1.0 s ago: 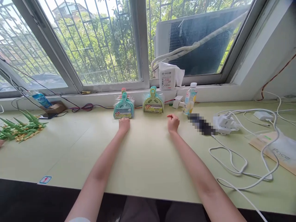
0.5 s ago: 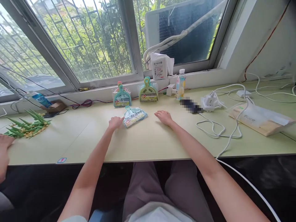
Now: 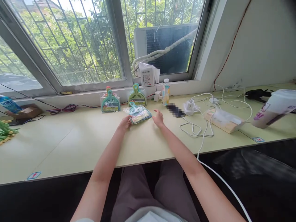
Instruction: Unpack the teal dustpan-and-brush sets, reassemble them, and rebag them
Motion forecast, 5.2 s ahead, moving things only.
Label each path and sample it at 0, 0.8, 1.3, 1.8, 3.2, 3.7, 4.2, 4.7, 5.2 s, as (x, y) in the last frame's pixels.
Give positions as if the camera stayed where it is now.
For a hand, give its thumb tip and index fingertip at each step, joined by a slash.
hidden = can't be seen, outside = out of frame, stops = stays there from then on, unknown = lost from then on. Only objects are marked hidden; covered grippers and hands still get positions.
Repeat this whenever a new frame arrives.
teal dustpan: (138, 113) (142, 114) (150, 109) (146, 113) (139, 119) (133, 121) stops
small teal hand brush: (138, 113) (142, 114) (151, 110) (147, 113) hidden (158, 125) stops
clear plastic bag: (137, 113) (138, 117) (108, 118) (97, 120) stops
colorful printed label card: (140, 118) (147, 118) (153, 115) (148, 118) (168, 117) stops
left hand: (133, 115)/(133, 113) (130, 114)/(132, 117) (111, 119)/(115, 119) (112, 119)/(114, 117) (131, 113)/(134, 118) (118, 117)/(120, 119) (120, 119)/(122, 119) stops

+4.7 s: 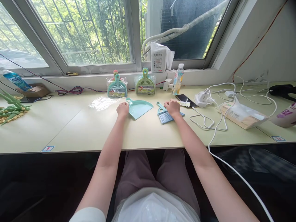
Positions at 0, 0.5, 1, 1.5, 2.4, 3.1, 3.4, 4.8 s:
teal dustpan: (139, 108) (139, 108) (150, 111) (159, 116) (159, 117) (145, 100) (142, 101) (144, 99)
small teal hand brush: (165, 114) (165, 114) (169, 110) (161, 115) (161, 117) (146, 101) (143, 101) (145, 98)
colorful printed label card: (184, 104) (184, 104) (184, 104) (184, 104) (184, 104) (178, 103) (163, 108) (151, 102)
left hand: (127, 104)/(128, 106) (128, 105)/(129, 106) (139, 108)/(139, 110) (147, 112)/(151, 107) (146, 109)/(150, 105) (141, 103)/(140, 101) (139, 103)/(138, 100) (144, 105)/(142, 100)
right hand: (166, 102)/(165, 107) (163, 107)/(166, 107) (165, 104)/(167, 104) (155, 111)/(157, 111) (154, 111)/(156, 111) (165, 105)/(166, 104) (157, 108)/(159, 105) (151, 101)/(154, 97)

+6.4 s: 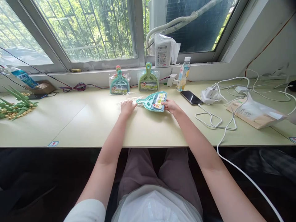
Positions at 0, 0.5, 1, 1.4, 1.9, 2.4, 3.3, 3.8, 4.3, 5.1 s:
teal dustpan: (153, 101) (152, 102) (148, 97) (151, 92) (155, 90) (152, 91) (157, 88) (157, 89) (159, 88) (153, 90)
small teal hand brush: (154, 101) (153, 101) (148, 96) (151, 92) (155, 90) (152, 91) (157, 88) (157, 89) (159, 88) (153, 90)
clear plastic bag: (127, 102) (125, 102) (136, 82) (140, 82) (150, 84) (150, 86) (156, 85) (155, 86) (158, 86) (153, 88)
colorful printed label card: (160, 101) (159, 101) (154, 99) (156, 97) (159, 96) (157, 96) (161, 94) (161, 95) (163, 94) (158, 96)
left hand: (135, 105)/(134, 104) (132, 102)/(133, 104) (139, 96)/(140, 95) (134, 90)/(136, 88) (144, 95)/(146, 92) (146, 95)/(150, 96) (157, 101)/(146, 95) (152, 99)/(142, 95) (150, 95)/(152, 96) (152, 99)/(152, 96)
right hand: (160, 103)/(161, 101) (159, 104)/(160, 100) (152, 101)/(154, 100) (155, 98)/(156, 98) (157, 97)/(159, 97) (155, 97)/(157, 97) (159, 97)/(161, 96) (158, 97)/(160, 97) (160, 97)/(162, 95) (156, 98)/(158, 97)

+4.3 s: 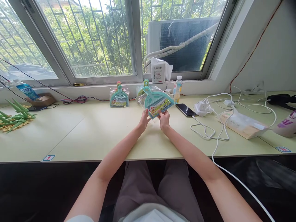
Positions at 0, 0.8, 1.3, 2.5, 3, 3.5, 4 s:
teal dustpan: (157, 102) (151, 103) (152, 103) (150, 109) (157, 106) (151, 105) (145, 95)
small teal hand brush: (157, 102) (152, 103) (153, 103) (150, 109) (157, 107) (151, 106) (145, 96)
clear plastic bag: (155, 101) (151, 102) (152, 102) (150, 109) (157, 106) (151, 105) (145, 94)
colorful printed label card: (160, 107) (156, 109) (156, 109) (152, 116) (159, 112) (152, 112) (145, 102)
left hand: (148, 108)/(150, 108) (151, 111)/(151, 109) (152, 112)/(149, 110) (147, 116)/(149, 115) (153, 122)/(145, 107) (143, 113)/(142, 114) (137, 103)/(137, 105)
right hand: (158, 109)/(160, 108) (154, 111)/(156, 109) (155, 111)/(157, 110) (161, 109)/(160, 108) (168, 111)/(169, 105) (163, 110)/(164, 104) (155, 102)/(154, 98)

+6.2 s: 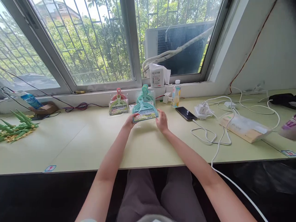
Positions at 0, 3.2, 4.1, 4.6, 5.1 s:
teal dustpan: (145, 110) (145, 119) (157, 126) (160, 132) (163, 130)
small teal hand brush: (145, 111) hidden (174, 127) (165, 127) (165, 130)
clear plastic bag: (145, 110) (119, 116) stops
colorful printed label card: (145, 117) (194, 120) stops

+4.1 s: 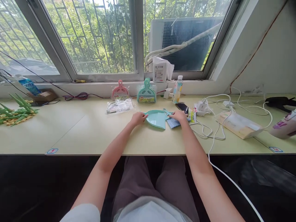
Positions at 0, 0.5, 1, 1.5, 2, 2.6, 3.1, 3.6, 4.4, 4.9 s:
teal dustpan: (156, 118) (159, 124) (162, 123) (162, 123) (162, 123) (157, 116) (143, 107) (145, 109) (146, 105) (150, 107)
small teal hand brush: (173, 121) (164, 120) (164, 123) (163, 124) (163, 124) (157, 117) (144, 108) (146, 111) (147, 105) (150, 107)
colorful printed label card: (193, 115) (193, 115) (193, 115) (193, 115) (193, 115) (193, 115) (192, 115) (178, 113) (150, 110) (154, 112)
left hand: (147, 115)/(142, 121) (147, 118)/(145, 108) (150, 119)/(152, 117) (149, 119)/(152, 120) (149, 119)/(152, 120) (152, 111)/(152, 105) (139, 108)/(138, 105) (143, 111)/(142, 107) (145, 111)/(144, 107) (148, 115)/(147, 109)
right hand: (168, 116)/(172, 116) (160, 114)/(161, 113) (156, 119)/(157, 118) (155, 120)/(157, 119) (155, 120)/(157, 119) (155, 110)/(156, 109) (190, 108)/(195, 109) unknown

